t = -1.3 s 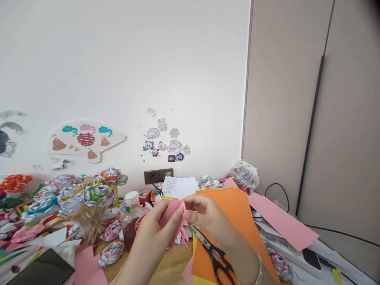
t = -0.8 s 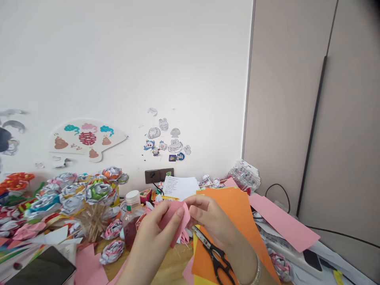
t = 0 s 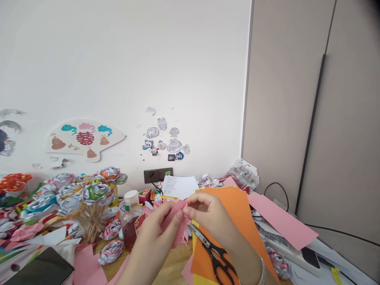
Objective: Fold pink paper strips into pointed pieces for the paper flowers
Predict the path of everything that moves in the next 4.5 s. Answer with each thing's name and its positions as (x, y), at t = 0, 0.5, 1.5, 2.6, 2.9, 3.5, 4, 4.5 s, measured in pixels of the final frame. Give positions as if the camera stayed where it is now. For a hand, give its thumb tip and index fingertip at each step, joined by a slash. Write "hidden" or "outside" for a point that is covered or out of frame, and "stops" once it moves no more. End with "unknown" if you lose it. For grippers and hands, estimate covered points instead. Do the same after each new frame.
folded pink paper piece: (177, 215) (176, 217) (185, 239) (185, 242) (183, 243) (178, 244) (182, 243) (182, 255)
left hand: (185, 208)/(184, 218) (182, 212)/(170, 227) (183, 210)/(183, 226) (184, 219)/(176, 238) (181, 217)/(179, 231) (178, 214)/(173, 232) (180, 217)/(166, 235) (181, 229)/(168, 244)
right hand: (184, 209)/(182, 208) (184, 210)/(181, 210) (187, 214)/(191, 226) (183, 223)/(190, 228) (184, 218)/(191, 226) (182, 217)/(186, 228) (184, 217)/(189, 228) (182, 223)/(187, 235)

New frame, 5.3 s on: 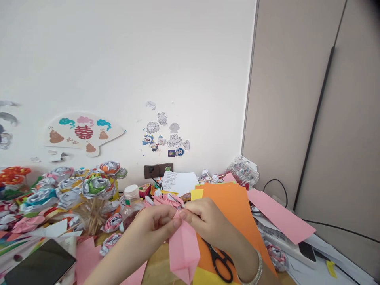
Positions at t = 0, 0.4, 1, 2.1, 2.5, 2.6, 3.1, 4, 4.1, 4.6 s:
folded pink paper piece: (184, 249) (183, 242) (181, 212) (183, 216) (184, 218) (184, 217) (181, 212) (183, 220) stops
left hand: (185, 217)/(169, 233) (180, 216)/(173, 233) (173, 204)/(170, 217) (171, 206)/(175, 205) (176, 202)/(177, 213) (177, 204)/(178, 214) (181, 208)/(182, 211) (184, 211)/(183, 222) (183, 212)/(181, 225) (178, 217)/(169, 236)
right hand: (181, 212)/(200, 225) (181, 217)/(198, 227) (193, 204)/(189, 209) (198, 205)/(190, 203) (202, 207)/(186, 210) (202, 207)/(185, 210) (190, 207)/(183, 207) (184, 211)/(184, 220) (186, 210)/(185, 221) (196, 206)/(186, 210)

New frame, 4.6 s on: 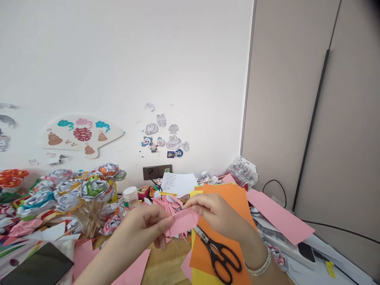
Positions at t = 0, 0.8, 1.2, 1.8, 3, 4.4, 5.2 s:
folded pink paper piece: (183, 222) (172, 205) (176, 204) (181, 204) (182, 208) (180, 212) (180, 212)
left hand: (176, 217)/(167, 236) (179, 206)/(176, 213) (177, 200)/(176, 195) (177, 202)/(176, 199) (173, 203)/(175, 204) (181, 206)/(180, 213) (174, 211)/(182, 205)
right hand: (195, 206)/(184, 210) (182, 208)/(179, 205) (186, 204)/(188, 212) (189, 203)/(185, 205) (197, 199)/(184, 200) (188, 205)/(185, 209) (190, 205)/(187, 209)

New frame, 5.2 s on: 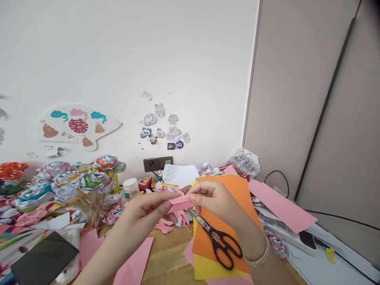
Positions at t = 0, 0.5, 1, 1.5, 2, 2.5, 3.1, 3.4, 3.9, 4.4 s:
left hand: (174, 203)/(183, 197) (183, 202)/(189, 199) (180, 199)/(185, 197) (182, 200)/(186, 204) (181, 199)/(184, 203) (179, 201)/(183, 208) (175, 201)/(180, 203) (173, 200)/(178, 203) (175, 200)/(178, 213) (174, 199)/(171, 214)
right hand: (191, 197)/(188, 201) (189, 197)/(185, 202) (191, 196)/(184, 199) (190, 196)/(184, 195) (192, 196)/(190, 195) (195, 200)/(191, 194) (193, 198)/(184, 198) (190, 196)/(181, 202) (191, 193)/(186, 211) (192, 194)/(190, 211)

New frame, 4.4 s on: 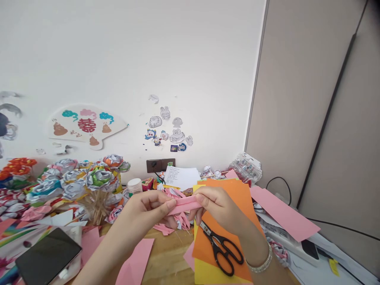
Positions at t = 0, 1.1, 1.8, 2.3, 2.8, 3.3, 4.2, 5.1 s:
folded pink paper piece: (186, 204) (182, 203) (182, 203) (180, 196) (175, 197) (169, 204) (159, 209) (157, 223)
left hand: (179, 199)/(176, 214) (183, 200)/(186, 195) (185, 200)/(184, 204) (178, 192)/(171, 186) (170, 185)/(172, 193) (168, 184)/(172, 191) (159, 185)/(159, 187) (151, 187)/(150, 196)
right hand: (197, 195)/(194, 213) (194, 197)/(183, 196) (191, 205)/(186, 206) (189, 199)/(185, 188) (177, 204)/(181, 210) (167, 218)/(177, 238) (159, 226)/(178, 239) (155, 239)/(176, 248)

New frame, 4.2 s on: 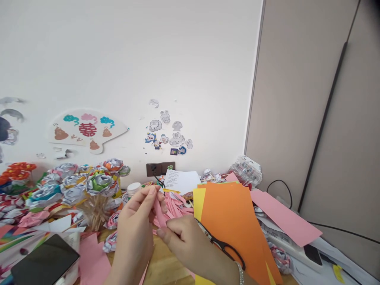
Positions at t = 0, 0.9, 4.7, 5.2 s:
folded pink paper piece: (160, 214) (157, 228) hidden hidden
flat pink paper strip: (143, 276) (143, 276) (151, 248) (166, 220)
left hand: (160, 189)/(160, 191) (151, 192)/(150, 200) (150, 228)/(151, 229) (171, 199)/(169, 213)
right hand: (159, 231)/(179, 244) (155, 245)/(176, 254) (193, 261)/(190, 245) (189, 207)/(189, 217)

